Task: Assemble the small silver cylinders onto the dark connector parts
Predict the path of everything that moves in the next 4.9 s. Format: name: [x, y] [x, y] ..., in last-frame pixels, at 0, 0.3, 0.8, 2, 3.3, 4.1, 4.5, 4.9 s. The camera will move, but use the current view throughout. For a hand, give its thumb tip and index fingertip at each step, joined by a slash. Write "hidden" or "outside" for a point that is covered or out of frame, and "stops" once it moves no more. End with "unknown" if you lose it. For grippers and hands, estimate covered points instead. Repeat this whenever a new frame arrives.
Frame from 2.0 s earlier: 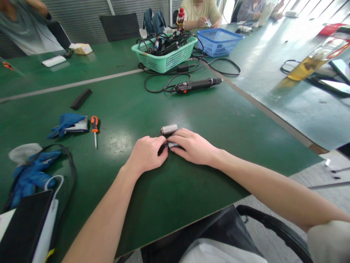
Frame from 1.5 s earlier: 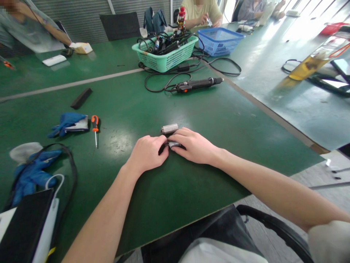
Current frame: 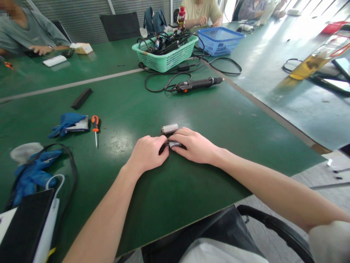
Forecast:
small silver cylinder with dark tip: [174, 144] [175, 144] [176, 144] [176, 144] [176, 144] [176, 143] [182, 140] [180, 140]
right hand: [174, 148]/[168, 144] [174, 148]/[168, 144] [176, 148]/[169, 143] [174, 149]/[170, 144] [175, 149]/[170, 144] [175, 149]/[170, 143] [179, 145]/[175, 143] [178, 146]/[173, 142]

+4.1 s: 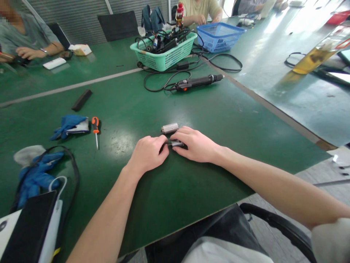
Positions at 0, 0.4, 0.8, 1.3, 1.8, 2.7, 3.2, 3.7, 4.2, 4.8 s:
small silver cylinder with dark tip: [176, 143] [181, 141] [179, 141] [179, 146] [208, 128] [249, 104] stops
small silver cylinder: [170, 128] [170, 128] [170, 128] [170, 128] [170, 128] [170, 128] [169, 137] [172, 141] stops
left hand: [166, 146]/[165, 146] [168, 145]/[167, 146] [168, 146]/[168, 146] [172, 151]/[167, 148] [169, 149]/[165, 148] [166, 150]/[164, 151] [160, 149]/[157, 150] [160, 146]/[160, 144] stops
right hand: [175, 149]/[170, 143] [179, 145]/[175, 142] [178, 146]/[173, 142] [180, 154]/[171, 152] [230, 114]/[220, 110] [221, 119]/[209, 107] [164, 145]/[162, 139] [167, 147]/[163, 141] stops

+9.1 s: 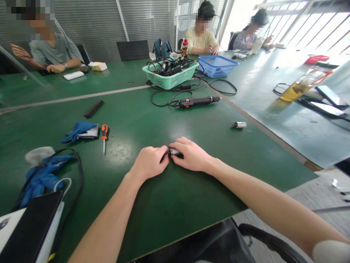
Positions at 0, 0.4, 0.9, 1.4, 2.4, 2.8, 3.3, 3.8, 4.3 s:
small silver cylinder with dark tip: [240, 125] [240, 125] [240, 125] [240, 125] [240, 125] [240, 125] [236, 125] [232, 125] [229, 124]
small silver cylinder: [175, 151] [175, 151] [175, 152] [175, 151] [174, 153] [181, 142] [215, 119] [224, 122] [226, 122]
right hand: [174, 156]/[168, 150] [174, 156]/[168, 151] [173, 156]/[169, 150] [174, 156]/[168, 150] [174, 157]/[168, 155] [182, 143]/[176, 142] [216, 121]/[211, 119] [224, 125]/[219, 119] [227, 125]/[226, 119]

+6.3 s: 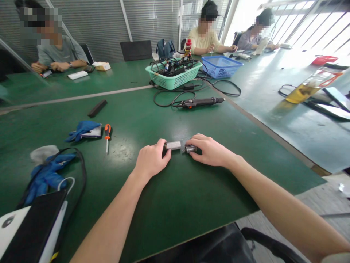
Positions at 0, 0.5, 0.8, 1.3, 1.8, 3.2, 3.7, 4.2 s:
small silver cylinder with dark tip: [190, 148] [183, 155] [185, 155] stops
left hand: [169, 150]/[165, 145] [169, 148]/[166, 142] [169, 148]/[165, 140] [168, 148]/[165, 138] [169, 149]/[168, 145] [174, 159]/[172, 159] stops
right hand: [193, 153]/[185, 148] [183, 160]/[174, 154] [184, 160]/[175, 154] [184, 160]/[175, 154] [183, 160]/[175, 154] [183, 161]/[176, 156] stops

